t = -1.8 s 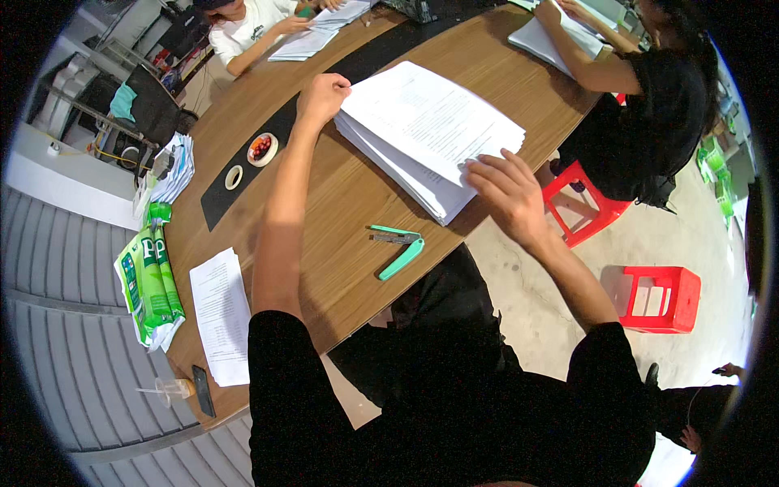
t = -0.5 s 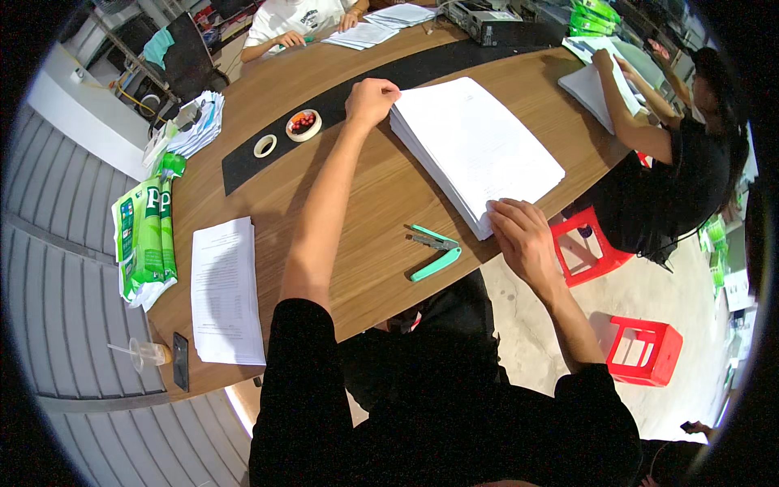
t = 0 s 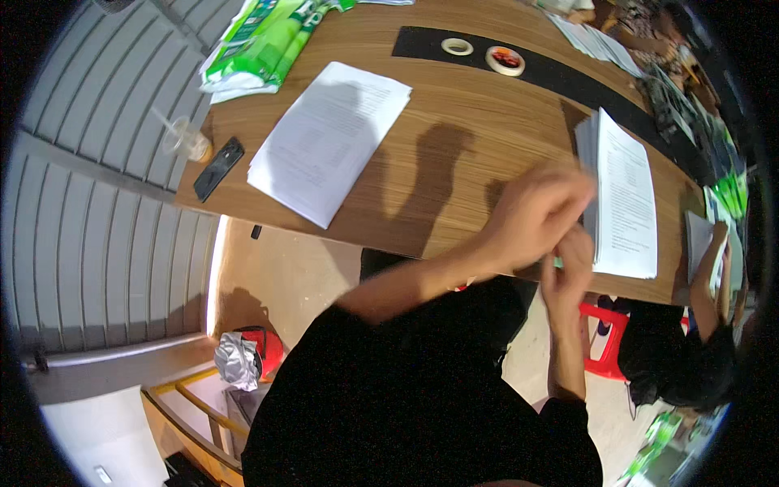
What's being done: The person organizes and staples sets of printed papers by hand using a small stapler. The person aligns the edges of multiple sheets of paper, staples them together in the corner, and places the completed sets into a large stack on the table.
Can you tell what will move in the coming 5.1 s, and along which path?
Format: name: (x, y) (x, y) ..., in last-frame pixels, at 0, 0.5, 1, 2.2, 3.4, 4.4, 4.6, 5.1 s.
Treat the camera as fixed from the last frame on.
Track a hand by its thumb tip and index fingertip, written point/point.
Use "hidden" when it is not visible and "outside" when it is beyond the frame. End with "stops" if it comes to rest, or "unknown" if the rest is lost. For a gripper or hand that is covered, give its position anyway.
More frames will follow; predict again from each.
set of white printed sheets: (329, 140) (329, 140) (323, 147) (307, 76) (320, 132) stops
left hand: (583, 196)/(584, 185) (306, 232)/(300, 225) (309, 204)/(306, 187) (252, 158)/(229, 141) (318, 218)/(308, 213) (312, 197)/(292, 184) (307, 193)/(288, 184) (304, 195)/(285, 188)
right hand: (548, 245)/(549, 228) (329, 217)/(320, 174) (330, 209)/(323, 181) (348, 36)/(344, 33) (324, 167)/(327, 171) (326, 165)/(330, 164) (331, 188)/(325, 181) (329, 167)/(330, 156)

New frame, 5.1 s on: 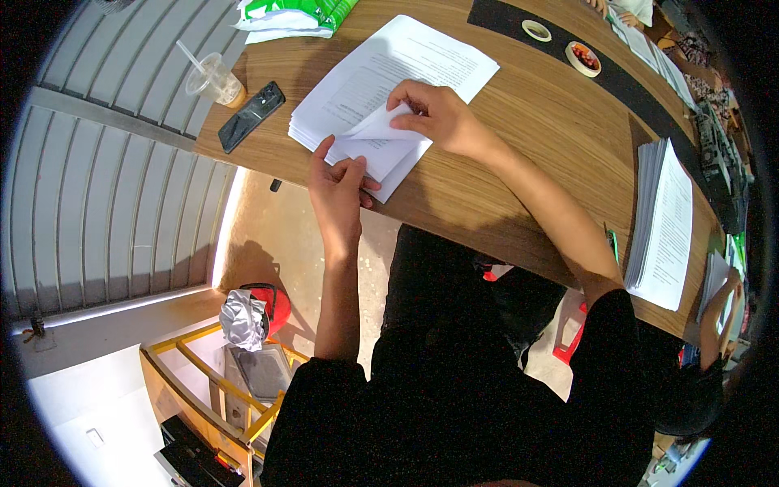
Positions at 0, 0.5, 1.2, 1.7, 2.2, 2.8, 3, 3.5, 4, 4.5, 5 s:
set of white printed sheets: (392, 88) (389, 91) (389, 83) (392, 80) (388, 69) (391, 64) (383, 8) (564, 119) (578, 170) (611, 150) (586, 156)
left hand: (361, 156)/(335, 143) (358, 153)/(334, 139) (359, 149)/(329, 128) (368, 141)/(358, 138) (357, 141)/(335, 121) (320, 115)/(303, 101) (321, 106)/(281, 83) (494, 128)/(475, 70) (518, 131)/(512, 107) (530, 142)/(523, 123) (530, 152)/(515, 113)
right hand: (397, 129)/(399, 117) (398, 158)/(395, 144) (396, 141)/(382, 124) (404, 126)/(386, 115) (414, 89)/(420, 40) (416, 99)/(408, 70) (470, 24)/(467, 7) (653, 136)/(649, 116) (628, 173)/(634, 149) (644, 189)/(642, 165) (616, 190)/(622, 168)

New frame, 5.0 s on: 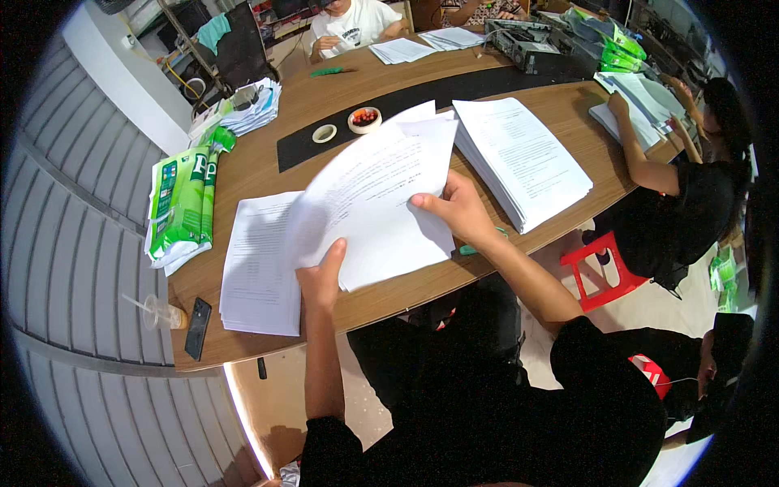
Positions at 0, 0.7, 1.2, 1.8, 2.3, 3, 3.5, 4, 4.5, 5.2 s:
set of white printed sheets: (377, 197) (344, 168) (372, 166) (388, 184) (362, 144) (342, 217) (368, 195) (382, 228) (369, 201) (369, 232)
left hand: (341, 234)/(320, 217) (343, 224)/(324, 211) (355, 226)/(339, 209) (356, 241)/(341, 226) (268, 250)/(276, 211) (316, 259)/(311, 250) (320, 250)/(315, 246) (327, 268)/(323, 262) (338, 258)/(318, 254) (421, 319)/(413, 291)
right hand: (412, 194)/(413, 172) (410, 203)/(410, 188) (429, 160)/(423, 139) (419, 117)/(405, 100) (476, 136)/(472, 131) (412, 197)/(416, 167) (436, 189)/(437, 173) (446, 187)/(441, 183) (447, 205)/(449, 199) (448, 272)/(441, 243)

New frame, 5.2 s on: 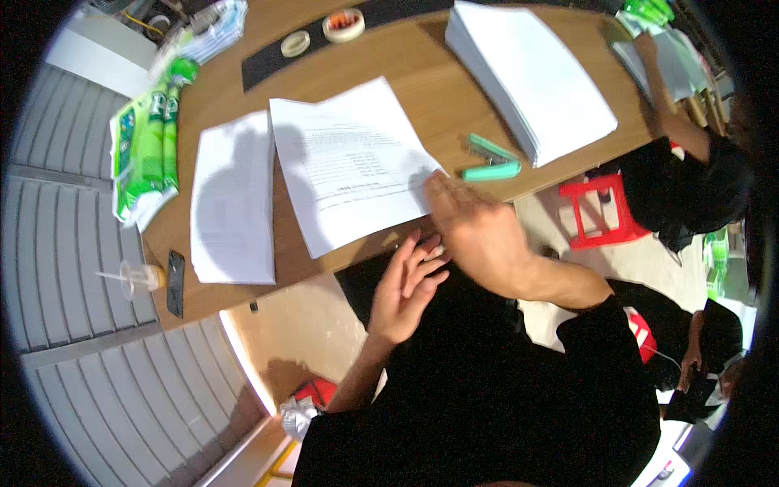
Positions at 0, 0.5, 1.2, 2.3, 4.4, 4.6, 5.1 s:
set of white printed sheets: (351, 161) (371, 193) (375, 194) (374, 202) (349, 155) (349, 151) (374, 181)
small mint-green stapler: (492, 161) (492, 161) (474, 262) (485, 258) hidden (497, 163) (497, 163)
left hand: (415, 267)/(405, 230) (390, 263)/(401, 262) (393, 263)/(412, 264) (404, 276)/(432, 275) (304, 259)/(304, 245) (318, 258)/(313, 245) (374, 276)/(404, 290)
right hand: (450, 212)/(442, 175) (479, 198)/(470, 167) (481, 241)/(469, 240) (462, 262)/(471, 244) (444, 158)/(446, 134) (435, 168)/(434, 149) (439, 92)/(428, 81)

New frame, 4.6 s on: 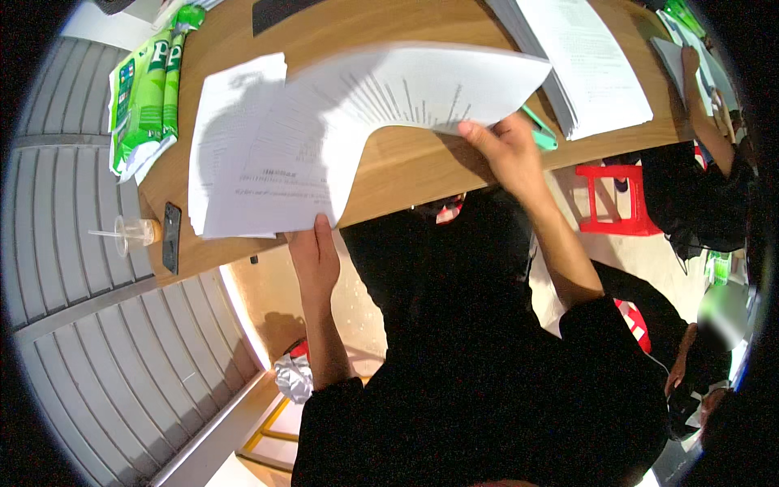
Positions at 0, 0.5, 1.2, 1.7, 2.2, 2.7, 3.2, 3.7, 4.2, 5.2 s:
set of white printed sheets: (365, 97) (392, 132) (397, 152) (385, 144) (405, 137) (402, 140) (401, 142) (409, 134) (386, 131) (679, 187)
small mint-green stapler: (540, 130) (540, 130) (540, 130) (540, 130) (519, 218) (502, 223) (502, 226) (499, 227) (506, 131) (520, 137)
left hand: (322, 215)/(317, 200) (384, 239)/(416, 257) (428, 233)/(442, 245) (426, 220)/(446, 244) (455, 201)/(470, 216) (462, 201)/(475, 227) (459, 206)/(477, 212) (475, 191)/(499, 196) (422, 216)/(435, 217) (690, 134)/(664, 123)
right hand: (462, 125)/(461, 105) (475, 42)/(461, 30) (435, 72)/(421, 61) (517, 147)/(530, 120) (517, 229)/(514, 216) (503, 229)/(503, 207) (501, 225)/(494, 212) (502, 224)/(492, 211) (507, 145)/(517, 104) (641, 185)/(626, 151)

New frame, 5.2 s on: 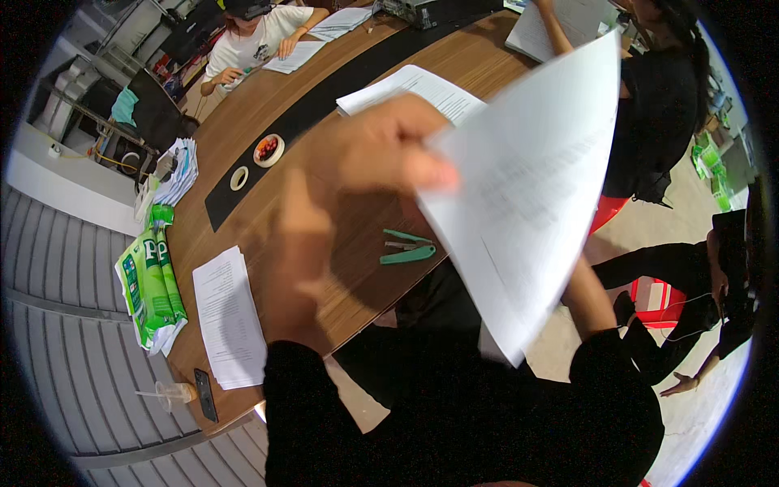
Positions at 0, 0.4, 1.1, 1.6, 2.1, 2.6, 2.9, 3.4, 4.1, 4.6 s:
set of white printed sheets: (529, 195) (421, 125) (420, 137) (413, 127) stops
set of white printed sheets: (228, 317) (228, 317) (228, 317) (228, 317) (228, 317) (227, 333) (224, 327) stops
left hand: (438, 190)/(439, 187) (340, 93)/(331, 103) (336, 99)/(328, 101) (311, 322)/(309, 324) (271, 410)/(274, 411) (256, 386)/(247, 385) (266, 375)/(248, 370) (249, 375)/(249, 376) (262, 378)/(251, 379) (256, 379)/(250, 381)
right hand: (519, 209)/(497, 188) (492, 119)/(498, 117) (500, 122)/(506, 111) (341, 310)/(333, 301) (264, 366)/(246, 356) (258, 364)/(244, 355) (236, 352)/(239, 344) (259, 360)/(242, 351) (240, 356)/(241, 348) (226, 335)/(234, 333)

